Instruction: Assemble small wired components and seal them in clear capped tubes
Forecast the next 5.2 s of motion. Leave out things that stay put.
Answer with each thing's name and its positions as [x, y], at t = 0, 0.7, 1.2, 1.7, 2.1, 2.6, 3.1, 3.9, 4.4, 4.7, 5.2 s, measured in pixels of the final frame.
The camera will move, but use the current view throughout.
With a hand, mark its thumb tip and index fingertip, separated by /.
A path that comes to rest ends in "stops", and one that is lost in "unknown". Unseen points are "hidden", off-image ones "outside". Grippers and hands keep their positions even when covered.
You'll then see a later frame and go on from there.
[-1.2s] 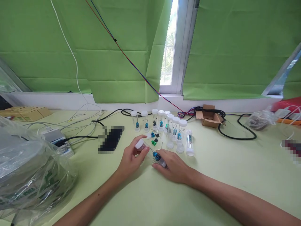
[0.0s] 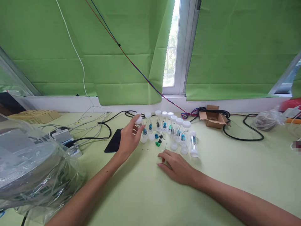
left hand: [144, 125]/[141, 116] [146, 126]/[143, 118] [146, 127]/[143, 117] [146, 127]/[143, 117] [145, 128]/[141, 117] [144, 128]/[140, 121] [151, 142]/[153, 140] [152, 141]/[152, 142] [157, 144]/[158, 144] [158, 146]/[158, 146] [159, 147]/[158, 147]

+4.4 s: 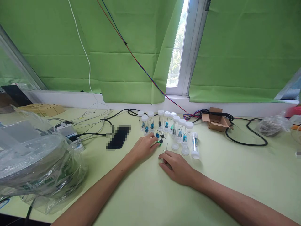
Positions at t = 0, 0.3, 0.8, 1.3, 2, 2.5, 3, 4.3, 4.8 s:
green round component: [159, 143] [159, 144] [159, 144] [159, 145] [157, 151] stops
left hand: [158, 143]/[159, 143] [160, 145]/[159, 145] [160, 146]/[159, 147] [160, 147]/[159, 148] [156, 153]/[159, 152] [157, 153]/[161, 153] [154, 153]/[159, 144] [149, 147]/[149, 151] [154, 151]/[156, 155]
right hand: [162, 163]/[160, 164] [162, 163]/[160, 164] [162, 163]/[160, 164] [162, 163]/[161, 164] [162, 163]/[159, 162] [162, 163]/[157, 160] [162, 163]/[160, 163] [165, 161]/[158, 155] [167, 157]/[160, 149]

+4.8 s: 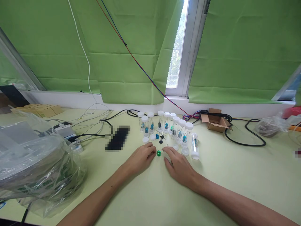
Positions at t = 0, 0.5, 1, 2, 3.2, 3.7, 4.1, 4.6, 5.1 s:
thin metal pin: [167, 146] [167, 147] [166, 148] hidden hidden [163, 156] stops
left hand: [154, 152]/[156, 156] [155, 152]/[157, 154] [156, 153]/[157, 154] [156, 150]/[156, 153] [158, 144]/[155, 149] [158, 142]/[155, 150] [160, 145]/[155, 155] [159, 146]/[155, 156] [161, 149]/[154, 158]
right hand: [167, 158]/[160, 150] [167, 158]/[162, 152] [168, 156]/[163, 156] [167, 157]/[164, 160] [172, 157]/[167, 163] stops

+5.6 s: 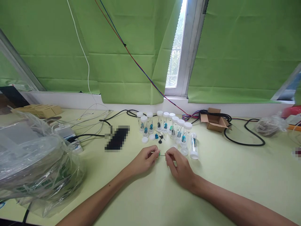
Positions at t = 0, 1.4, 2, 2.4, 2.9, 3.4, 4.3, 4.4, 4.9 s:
green round component: [159, 154] [159, 154] [159, 154] [158, 153] [156, 146] [158, 147] [158, 149] stops
left hand: [161, 151]/[156, 160] [161, 146]/[158, 155] [159, 156]/[161, 147] [159, 154]/[160, 155] [160, 148]/[159, 147] [161, 150]/[162, 148] [160, 151]/[163, 148] stops
right hand: [168, 156]/[167, 160] [161, 167]/[156, 167] [164, 163]/[158, 163] [163, 164]/[158, 164] [162, 165]/[158, 166] stops

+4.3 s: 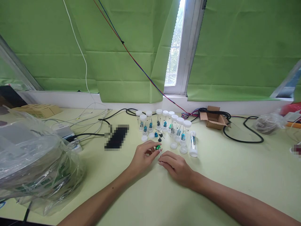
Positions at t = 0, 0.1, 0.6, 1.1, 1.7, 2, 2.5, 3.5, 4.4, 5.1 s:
right hand: [162, 163]/[158, 165] [162, 163]/[158, 165] [163, 163]/[158, 165] [164, 163]/[156, 162] [165, 161]/[160, 163] [166, 159]/[159, 156] [167, 157]/[160, 152] [166, 155]/[166, 165] [164, 148]/[162, 160] [165, 146]/[164, 154]

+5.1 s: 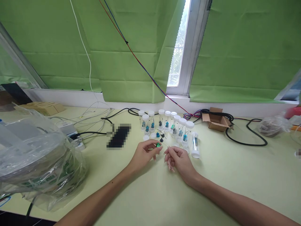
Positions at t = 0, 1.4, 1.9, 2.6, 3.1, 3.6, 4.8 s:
green round component: [158, 145] [148, 139] [151, 141] [151, 142] [152, 143] [152, 142] [156, 148]
thin metal pin with dark tip: [160, 131] hidden hidden hidden hidden [156, 132] [161, 143]
left hand: [162, 147]/[163, 146] [153, 140]/[152, 142] [155, 143]/[154, 144] [155, 143]/[155, 145] [156, 143]/[155, 145] [157, 143]/[156, 145] [161, 149]/[164, 149]
right hand: [167, 147]/[166, 155] [165, 137]/[159, 136] [163, 134]/[161, 133] [164, 135]/[161, 132] [162, 131]/[159, 131] [158, 132]/[157, 135] [166, 141]/[165, 142]

